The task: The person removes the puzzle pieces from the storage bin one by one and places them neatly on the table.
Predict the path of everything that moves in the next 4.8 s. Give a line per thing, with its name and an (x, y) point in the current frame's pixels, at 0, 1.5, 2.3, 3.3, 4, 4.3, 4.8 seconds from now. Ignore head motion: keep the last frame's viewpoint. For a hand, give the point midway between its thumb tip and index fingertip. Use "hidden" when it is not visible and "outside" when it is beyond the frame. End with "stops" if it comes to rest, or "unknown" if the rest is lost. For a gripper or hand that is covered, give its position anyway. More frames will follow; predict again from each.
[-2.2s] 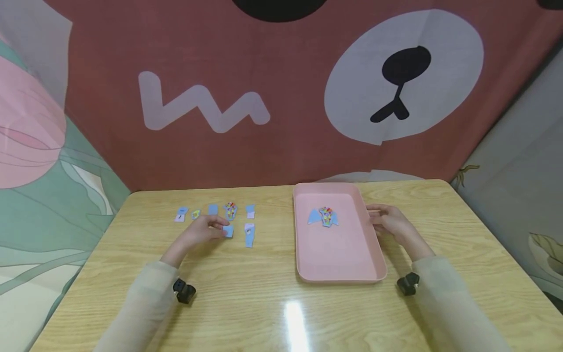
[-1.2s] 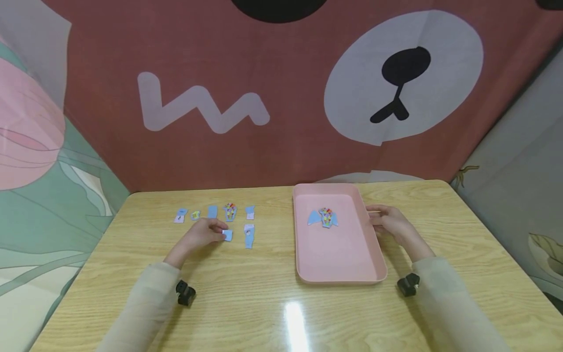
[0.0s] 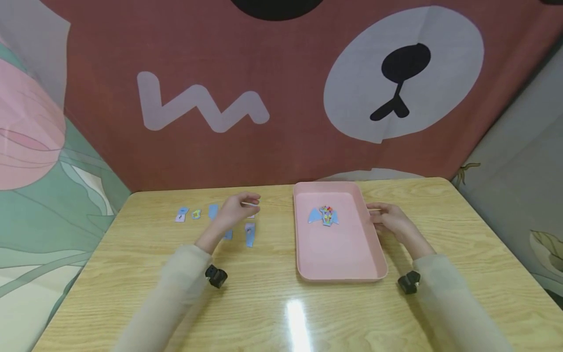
multicolored patterned puzzle piece: (327, 215) (327, 215) (327, 215) (330, 215) (341, 204) (345, 196) (340, 190)
left hand: (262, 203) (340, 190) (337, 211) (338, 212) (345, 203) (348, 194) (343, 186)

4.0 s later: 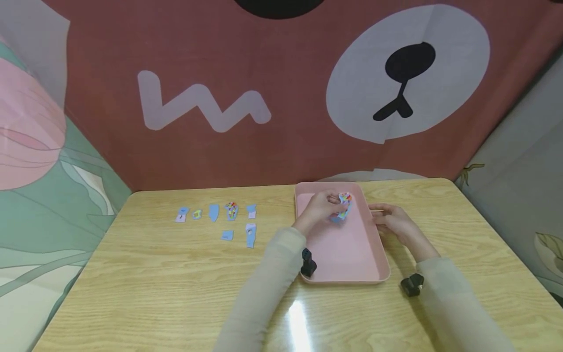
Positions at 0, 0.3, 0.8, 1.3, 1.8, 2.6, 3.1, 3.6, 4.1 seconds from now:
multicolored patterned puzzle piece: (343, 205) (347, 197) (342, 191) (323, 193) (291, 202) (232, 215) (217, 225) (212, 230) (211, 233)
left hand: (347, 204) (350, 195) (345, 187) (326, 187) (292, 193) (233, 206) (217, 216) (212, 222) (211, 228)

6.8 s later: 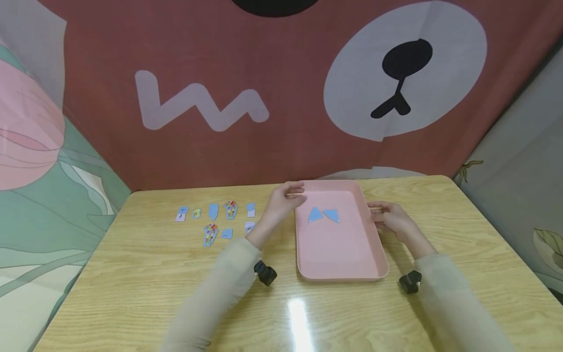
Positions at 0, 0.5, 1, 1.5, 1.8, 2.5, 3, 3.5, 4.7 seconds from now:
blue triangular puzzle piece: (332, 215) (332, 215) (332, 215) (332, 215) (332, 215) (336, 218) (339, 220) (343, 218) (319, 208)
left hand: (308, 191) (330, 180) (346, 186) (342, 200) (338, 208) (341, 217) (343, 219) (346, 213) (318, 204)

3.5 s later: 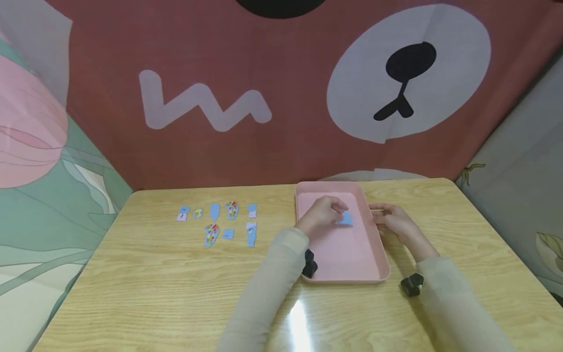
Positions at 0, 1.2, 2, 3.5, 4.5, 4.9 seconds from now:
blue triangular puzzle piece: (345, 219) (321, 210) (282, 209) (198, 226) (194, 233) (195, 234)
left hand: (348, 215) (320, 206) (281, 207) (198, 225) (192, 235) (192, 235)

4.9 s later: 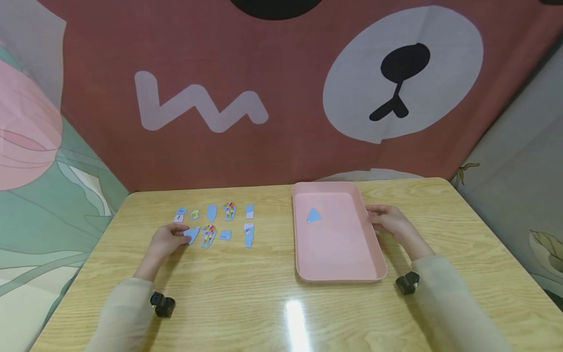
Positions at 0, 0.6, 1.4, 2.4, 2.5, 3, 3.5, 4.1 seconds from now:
left hand: (189, 236) (189, 236) (246, 211) (320, 195) (324, 195) (333, 196) (330, 202) (326, 206)

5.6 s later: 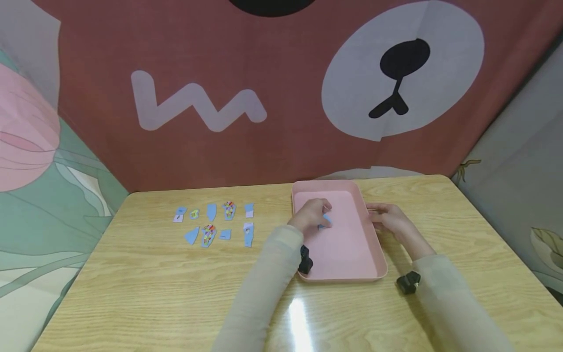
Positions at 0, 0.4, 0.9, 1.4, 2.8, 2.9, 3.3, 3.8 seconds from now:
blue triangular puzzle piece: (325, 220) (326, 220) (330, 221) (335, 208) (232, 211) (226, 213) (195, 217) (174, 226)
left hand: (334, 218) (334, 218) (337, 218) (338, 203) (230, 204) (222, 205) (193, 210) (172, 219)

